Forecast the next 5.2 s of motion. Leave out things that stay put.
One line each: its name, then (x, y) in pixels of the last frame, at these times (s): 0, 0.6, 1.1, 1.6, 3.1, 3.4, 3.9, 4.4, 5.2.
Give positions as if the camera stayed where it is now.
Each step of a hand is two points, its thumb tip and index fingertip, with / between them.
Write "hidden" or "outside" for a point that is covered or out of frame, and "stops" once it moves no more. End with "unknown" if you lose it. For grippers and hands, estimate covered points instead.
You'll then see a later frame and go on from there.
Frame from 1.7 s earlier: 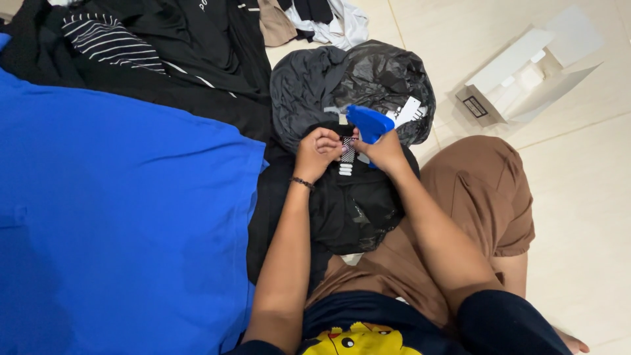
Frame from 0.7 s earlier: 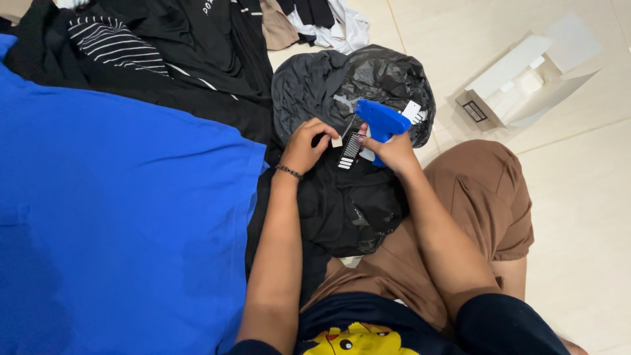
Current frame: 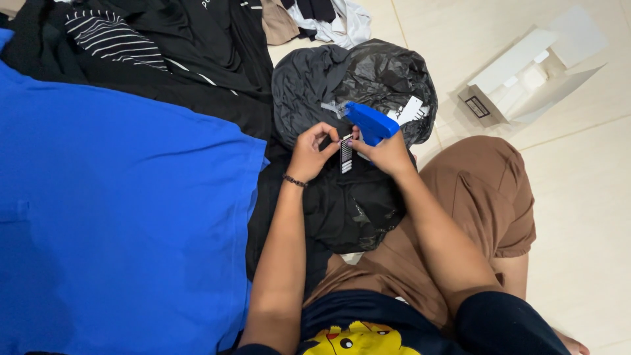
blue tagging gun: (373, 123) (372, 124) (367, 128) (368, 140) (363, 144) (361, 142) (362, 142) (358, 143) (348, 144)
black and white striped hang tag: (346, 155) (347, 156) (344, 163) (336, 155) (336, 157) (336, 154) (336, 154) (331, 155) (319, 143)
short clear plastic fastener strip: (333, 107) (333, 109) (328, 116) (324, 127) (324, 132) (323, 133) (324, 129) (319, 132) (314, 136)
left hand: (340, 144)/(337, 137) (333, 155)/(334, 150) (343, 147)/(341, 141) (332, 137)/(329, 133) (332, 138)/(328, 134) (330, 138)/(328, 132) (330, 137)/(328, 130) (325, 136)/(322, 130) (301, 139)/(307, 136)
right hand: (349, 145)/(355, 128) (349, 151)/(353, 132) (346, 151)/(350, 133) (332, 141)/(348, 138) (341, 149)/(348, 149) (342, 147)/(343, 157) (344, 148)/(348, 159) (339, 148)/(341, 155) (335, 154)/(338, 143)

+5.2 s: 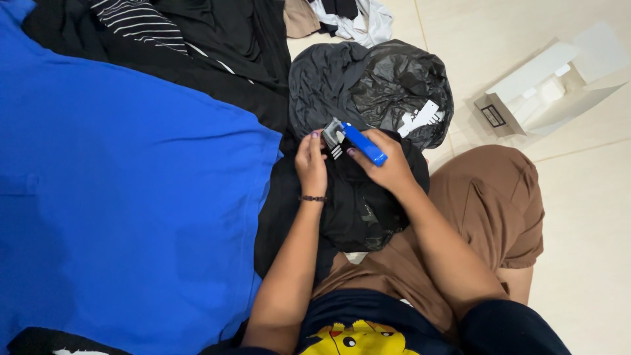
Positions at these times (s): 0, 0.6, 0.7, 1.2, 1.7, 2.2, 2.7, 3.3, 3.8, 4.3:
blue tagging gun: (364, 144) (359, 148) (358, 149) (354, 152) (354, 152) (375, 133) (379, 150) (365, 185) stops
short clear plastic fastener strip: (330, 133) (322, 140) (320, 141) (316, 140) (312, 139) (320, 141) (321, 142) (332, 146) (345, 146) (404, 120)
left hand: (316, 135)/(321, 133) (340, 150)/(319, 121) (337, 149)/(317, 124) (333, 145)/(315, 124) (328, 140)/(311, 121) (334, 147)/(323, 123) (324, 147)/(320, 125) (325, 147)/(317, 114) (342, 145)/(340, 116) (323, 145)/(321, 124)
right hand: (350, 152)/(354, 142) (345, 155)/(348, 147) (344, 156)/(347, 146) (344, 160)/(347, 147) (345, 160)/(349, 149) (363, 145)/(369, 133) (385, 164)/(383, 141) (353, 151)/(350, 136) (340, 149)/(338, 141) (395, 120)/(391, 114)

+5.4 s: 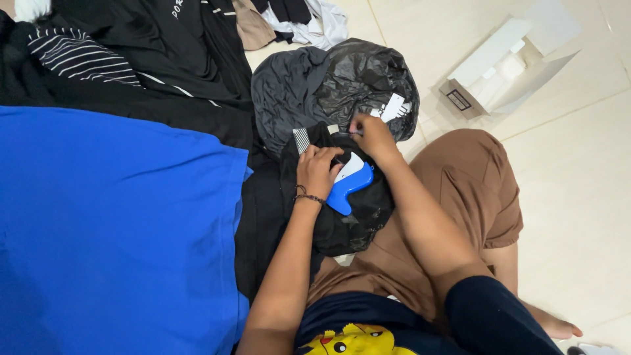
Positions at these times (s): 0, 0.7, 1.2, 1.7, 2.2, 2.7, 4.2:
short clear plastic fastener strip: (346, 133) (351, 122) (345, 149) (355, 136) (366, 117) (345, 119) (335, 143)
left hand: (339, 166)/(342, 154) (330, 161)/(333, 155) (328, 157)/(330, 153) (321, 161)/(326, 161) (326, 157)/(331, 155) (336, 139)/(329, 117) (299, 139)/(300, 135)
right hand: (354, 136)/(352, 129) (348, 125)/(346, 121) (343, 152)/(344, 147) (350, 139)/(350, 136) (365, 123)/(362, 111) (354, 117)/(348, 113) (342, 129)/(339, 131)

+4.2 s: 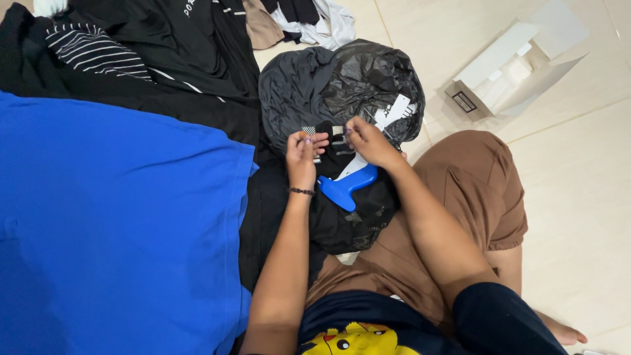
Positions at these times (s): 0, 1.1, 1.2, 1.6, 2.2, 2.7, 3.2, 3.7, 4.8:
short clear plastic fastener strip: (342, 144) (368, 130) (369, 130) (385, 121) hidden hidden hidden hidden hidden
long clear plastic fastener strip: hidden hidden hidden hidden hidden hidden hidden (499, 71) (322, 133)
open white cardboard box: (501, 74) (501, 74) (501, 74) (501, 74) (511, 71) (498, 86) (505, 87) (521, 80) (521, 80)
left hand: (307, 140)/(308, 135) (361, 136)/(359, 133) (360, 132)/(360, 128) (361, 129)/(363, 115) (454, 100)/(467, 91) (469, 109)/(467, 107) (461, 115)/(464, 109) (379, 108)/(391, 100) (319, 140)/(314, 130)
right hand: (350, 131)/(346, 133) (376, 127)/(375, 128) (381, 127)/(381, 128) (393, 124)/(390, 125) (505, 98)/(502, 94) (495, 109)/(512, 101) (499, 104)/(507, 101) (505, 72)/(501, 62) (327, 151)/(322, 141)

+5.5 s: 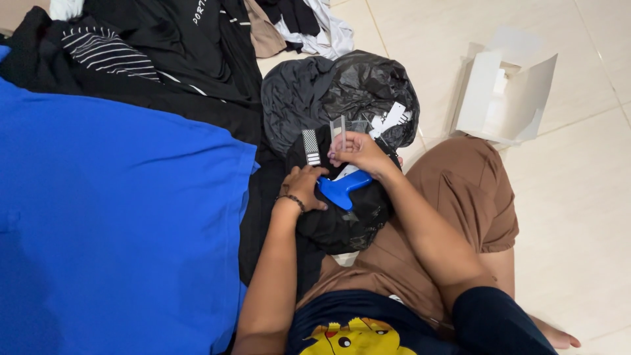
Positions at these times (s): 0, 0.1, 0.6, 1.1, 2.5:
blue tagging gun: (343, 186) (345, 186) (352, 168) (347, 159) (336, 140)
long clear plastic fastener strip: (338, 132) (338, 130) (361, 111) (369, 113) (358, 128)
left hand: (325, 208)/(327, 173) (328, 206)/(330, 177) (345, 172)/(336, 160) (348, 167)/(336, 142) (339, 152)/(322, 128)
right hand: (330, 157)/(330, 146) (332, 155)/(331, 145) (347, 134)/(345, 125) (349, 130)/(349, 124) (340, 143)/(345, 129)

